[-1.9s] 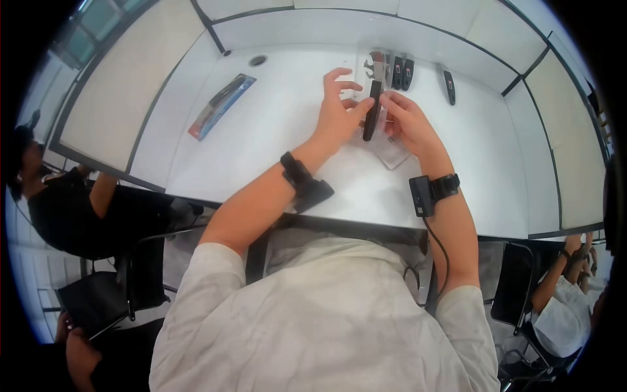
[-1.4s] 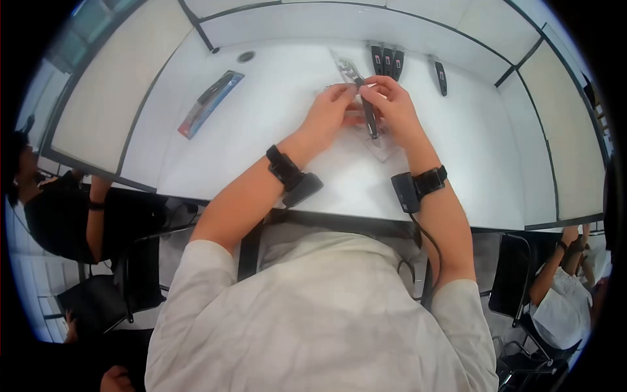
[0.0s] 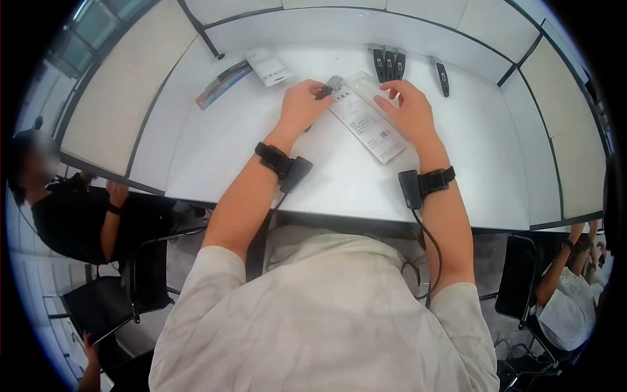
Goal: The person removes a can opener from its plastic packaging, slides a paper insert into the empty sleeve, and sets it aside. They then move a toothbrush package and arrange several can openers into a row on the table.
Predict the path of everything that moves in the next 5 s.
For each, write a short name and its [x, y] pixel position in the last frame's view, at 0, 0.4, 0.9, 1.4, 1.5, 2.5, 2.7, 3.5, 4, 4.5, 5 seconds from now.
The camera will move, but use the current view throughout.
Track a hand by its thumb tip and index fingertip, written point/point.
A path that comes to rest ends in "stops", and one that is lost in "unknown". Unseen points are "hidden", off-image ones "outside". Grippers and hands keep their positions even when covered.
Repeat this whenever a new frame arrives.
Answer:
black-handled can opener: [322, 96] [327, 109] stops
black-handled can opener: hidden hidden hidden hidden hidden hidden hidden [374, 35] [316, 22] [287, 43] [268, 55]
white printed paper card: [267, 67] [265, 61] [279, 68] [364, 68] [379, 83] [372, 91] [369, 89] [365, 92] [346, 79] [341, 91] [342, 98]
clear plastic blister sleeve: [267, 67] [265, 61] [279, 68] [364, 68] [379, 83] [373, 90] [369, 86] [368, 73] [332, 53] [305, 60] [276, 63]
left hand: [332, 99]/[323, 86] [297, 84]/[288, 65] [295, 90]/[267, 68] [356, 109]/[343, 58] [366, 122]/[358, 67] [364, 106]/[361, 94] [363, 104]/[358, 90] [364, 108]/[354, 78] [329, 73]/[320, 59] [296, 63]/[291, 57] [267, 62]/[263, 58]
right hand: [378, 100]/[385, 91] [378, 101]/[383, 92] [379, 99]/[383, 93] [380, 88]/[380, 91] [379, 87]/[377, 92] [380, 85]/[377, 88] [376, 88]/[375, 93] [374, 92]/[375, 93] [366, 102]/[370, 92] [368, 104]/[369, 93] [373, 106]/[371, 96]

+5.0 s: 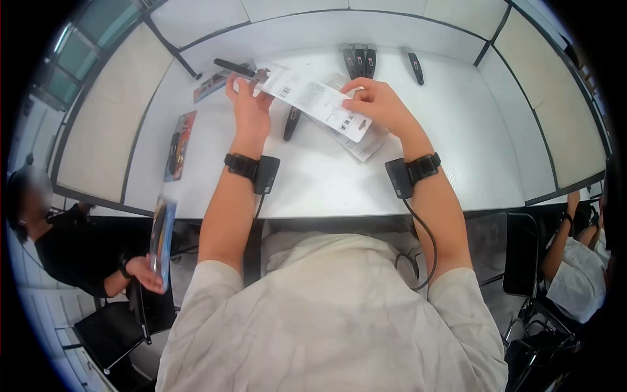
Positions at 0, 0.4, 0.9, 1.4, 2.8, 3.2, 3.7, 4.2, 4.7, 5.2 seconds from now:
black-handled can opener: [240, 70] [236, 80] [242, 74] [260, 79] [298, 84] stops
white printed paper card: [315, 102] [334, 84] [340, 74] [343, 72] [361, 165] [349, 175] stops
clear plastic blister sleeve: hidden [356, 104] [356, 104] [356, 104] [356, 104] [355, 100] [354, 98] [369, 106] [402, 103] [375, 72]
clear plastic blister sleeve: [249, 76] [242, 81] [244, 77] [247, 69] [276, 81] [278, 81] [278, 81] [278, 81] [278, 81] [297, 74]
left hand: [239, 77]/[235, 73] [241, 81]/[234, 79] [245, 79]/[239, 78] [253, 76]/[235, 71] [281, 92]/[274, 94] [282, 99]/[276, 100] [285, 101]/[276, 99] [285, 99]/[278, 95] [259, 95]/[251, 91] [292, 85]/[289, 67]
right hand: [346, 105]/[343, 95] [363, 85]/[357, 77] [370, 77]/[365, 72] [372, 75]/[368, 72] [369, 74]/[374, 119] [358, 86]/[364, 100] [364, 107]/[360, 91] [379, 109]/[374, 93] [403, 102]/[411, 94] [379, 75]/[382, 59]

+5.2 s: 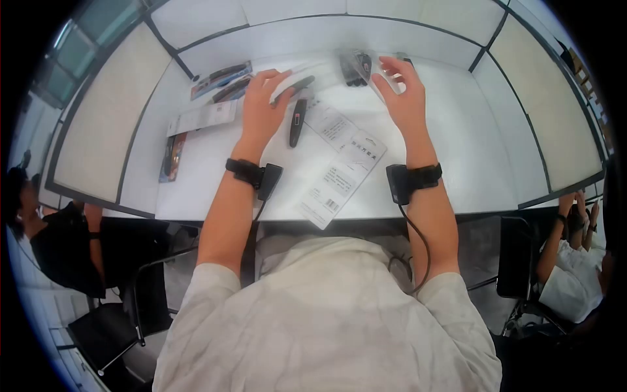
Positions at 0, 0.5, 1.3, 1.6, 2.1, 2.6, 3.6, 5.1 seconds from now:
black-handled can opener: [298, 120] [298, 120] [298, 120] [298, 120] [298, 120] [303, 112] [353, 97] [328, 88]
black-handled can opener: [295, 88] [295, 88] [295, 88] [295, 88] [295, 88] [295, 88] [290, 91] [310, 95]
clear plastic blister sleeve: [370, 78] [331, 94] [330, 111] [335, 101] [388, 103] [410, 121] stops
clear plastic blister sleeve: [294, 78] [320, 93] [330, 111] [335, 101] [388, 103] [410, 121] stops
left hand: [288, 89]/[286, 71] [309, 108]/[296, 68] [291, 101]/[290, 64] [291, 99]/[293, 68] [279, 97]/[277, 94] [312, 118]/[293, 120] [284, 103]/[274, 99] [312, 93]/[315, 100]
right hand: [374, 80]/[378, 64] [348, 101]/[344, 83] [331, 124]/[326, 97] [341, 118]/[344, 88] [383, 113]/[394, 91] [344, 108]/[344, 105] [358, 83]/[353, 92] [332, 110]/[333, 93]

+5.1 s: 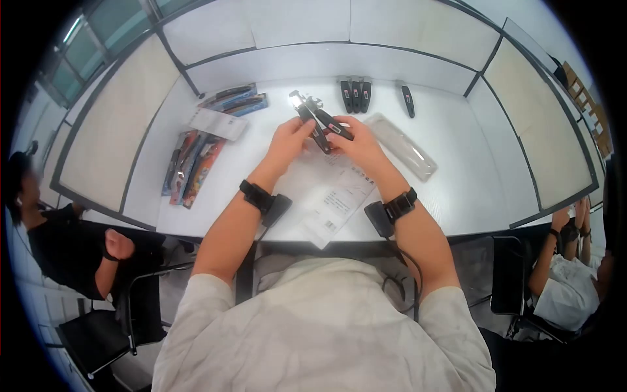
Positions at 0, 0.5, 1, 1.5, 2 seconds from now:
black-handled can opener: [329, 121] [340, 110] [325, 102] [305, 84] [302, 87]
black-handled can opener: [312, 124] [289, 107] [288, 102] [289, 91] [289, 90]
left hand: [313, 120]/[315, 127] [291, 104]/[286, 111] [290, 119]/[291, 105] [294, 118]/[294, 97] [295, 117]/[296, 94]
right hand: [331, 137]/[333, 120] [346, 120]/[345, 125] [339, 126]/[336, 111] [314, 106]/[316, 95] [310, 114]/[306, 102]

